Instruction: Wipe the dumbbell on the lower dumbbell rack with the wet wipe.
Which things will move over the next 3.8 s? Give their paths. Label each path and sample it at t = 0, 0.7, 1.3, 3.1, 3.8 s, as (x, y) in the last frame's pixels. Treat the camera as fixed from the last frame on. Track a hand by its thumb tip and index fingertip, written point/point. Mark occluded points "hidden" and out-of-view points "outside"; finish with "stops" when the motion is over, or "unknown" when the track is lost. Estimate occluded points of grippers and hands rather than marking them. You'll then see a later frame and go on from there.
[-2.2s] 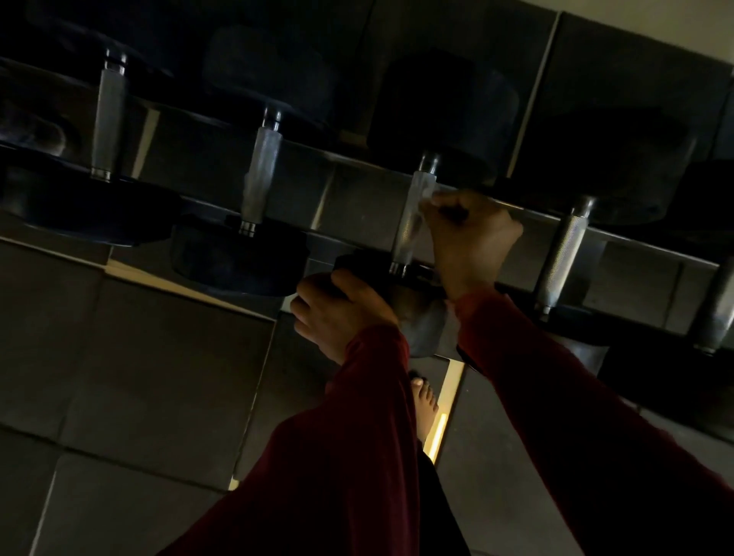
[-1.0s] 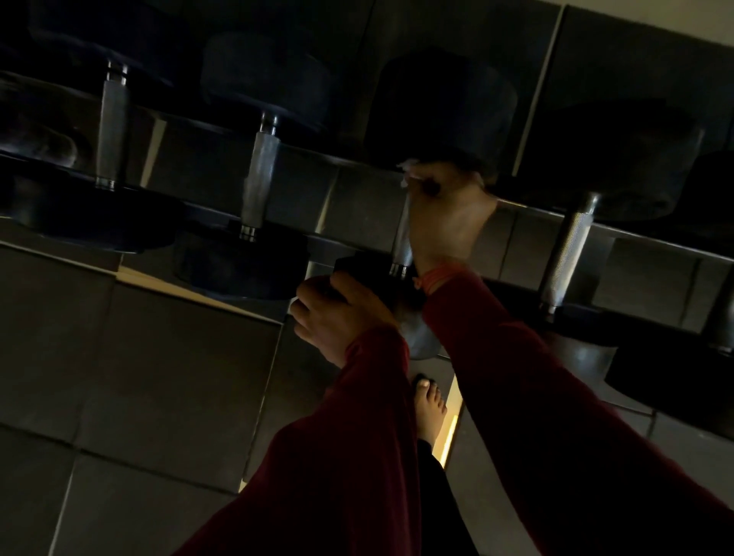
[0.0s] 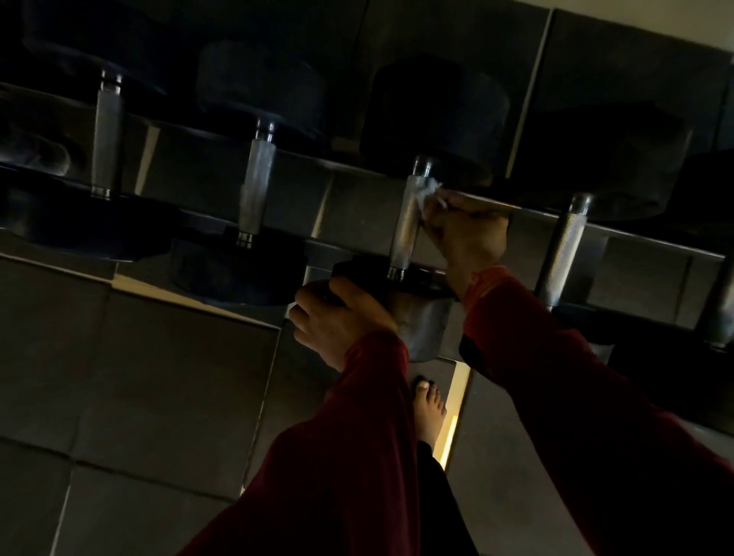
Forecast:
white wet wipe: (428, 190) (394, 239) hidden (541, 304) (558, 305)
left hand: (330, 283)/(321, 287) (331, 283)/(322, 289) (332, 281)/(323, 286) (496, 343)/(476, 329) (494, 343)/(475, 331)
right hand: (421, 204)/(435, 198) (399, 241)/(399, 233) (411, 239)/(399, 236) (550, 299)/(550, 310) (558, 305)/(571, 312)

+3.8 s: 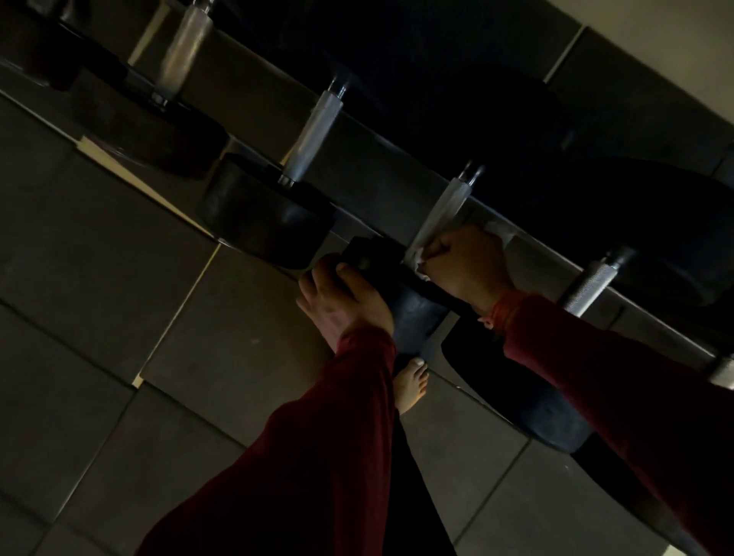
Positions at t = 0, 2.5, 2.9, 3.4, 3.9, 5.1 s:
white wet wipe: (421, 264) (471, 191) (426, 171) (467, 186) (468, 210) (411, 233)
right hand: (421, 264)/(429, 273) (473, 194)/(479, 195) (436, 184)/(430, 175) (472, 192)/(477, 192) (465, 209)/(471, 214) (428, 230)/(420, 226)

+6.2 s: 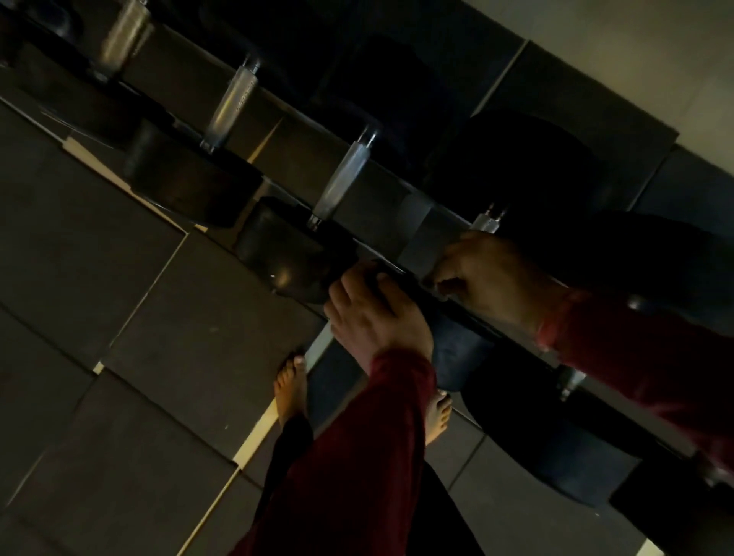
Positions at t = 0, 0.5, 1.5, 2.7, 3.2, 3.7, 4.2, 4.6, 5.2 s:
white wet wipe: hidden hidden hidden (456, 291) (445, 278) (475, 233) (493, 216) (506, 227) (495, 218)
left hand: (385, 278)/(376, 268) (378, 284)/(370, 278) stops
right hand: (447, 291)/(436, 292) (438, 288)/(441, 286) (429, 269)/(429, 277) (458, 292)/(457, 284) (449, 277)/(462, 278) (499, 231)/(495, 238) (487, 214)/(502, 231) (491, 233)/(496, 230) (497, 215)/(501, 229)

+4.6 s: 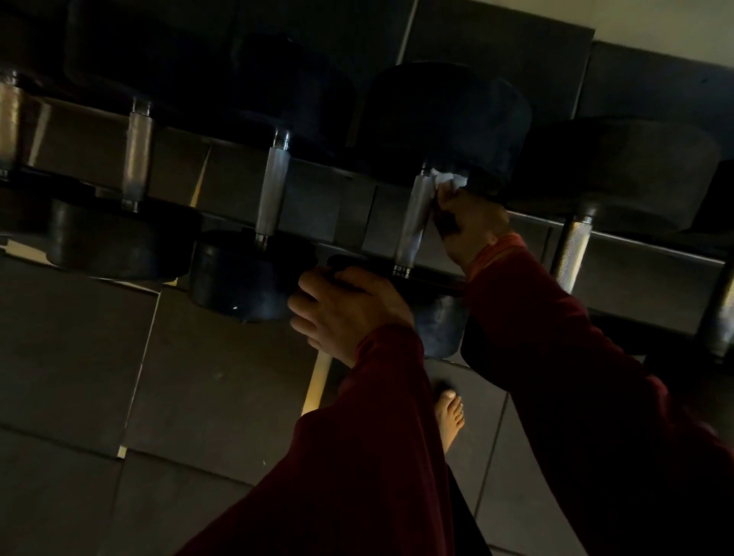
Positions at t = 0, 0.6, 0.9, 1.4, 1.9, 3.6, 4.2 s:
white wet wipe: (447, 180) (431, 175) (408, 174) (443, 182) (418, 244) (394, 254) (438, 190)
right hand: (435, 191)/(439, 187) (432, 171)/(441, 183) (417, 184)/(415, 181) (438, 169)/(442, 180) (426, 239)/(432, 244) (395, 252)/(385, 258) (427, 203)/(420, 211)

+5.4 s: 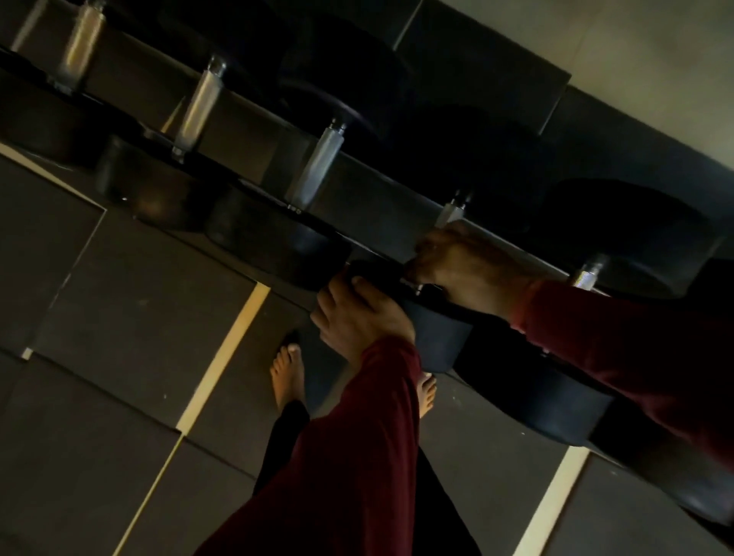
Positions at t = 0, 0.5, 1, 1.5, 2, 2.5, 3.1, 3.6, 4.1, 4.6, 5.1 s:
white wet wipe: hidden hidden (404, 279) (426, 282) (415, 277) (455, 213) (459, 209) (462, 211) (429, 213) (453, 215) (442, 242)

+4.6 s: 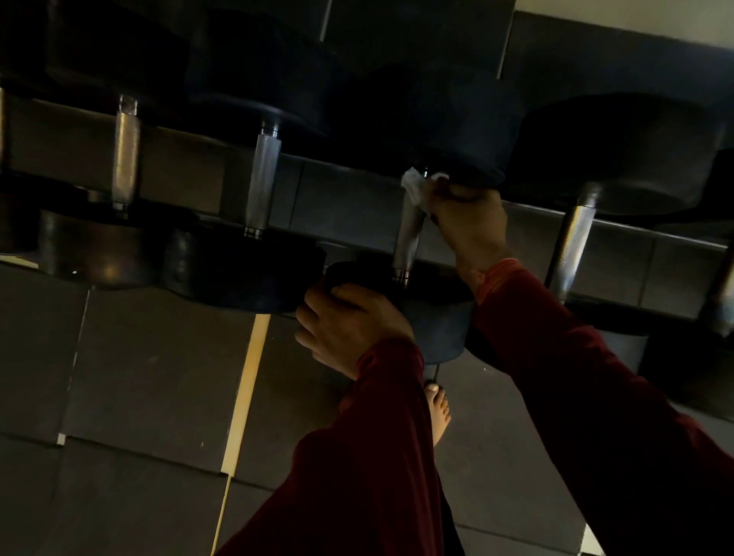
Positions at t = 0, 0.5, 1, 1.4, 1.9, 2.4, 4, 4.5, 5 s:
white wet wipe: (417, 187) (416, 219) (412, 213) (410, 229) (406, 227) (397, 217) hidden (530, 295) (567, 291)
left hand: (334, 291)/(321, 287) (333, 290)/(322, 288) (333, 291)/(321, 287) (334, 289)/(324, 285) (337, 288)/(326, 286) (338, 287)/(329, 284) (523, 316)/(501, 306) (521, 318)/(498, 315) (528, 319)/(501, 312)
right hand: (417, 178)/(425, 189) (425, 223)/(427, 223) (410, 204)/(423, 213) (434, 240)/(413, 222) (415, 219)/(409, 216) (419, 219)/(405, 210) unknown

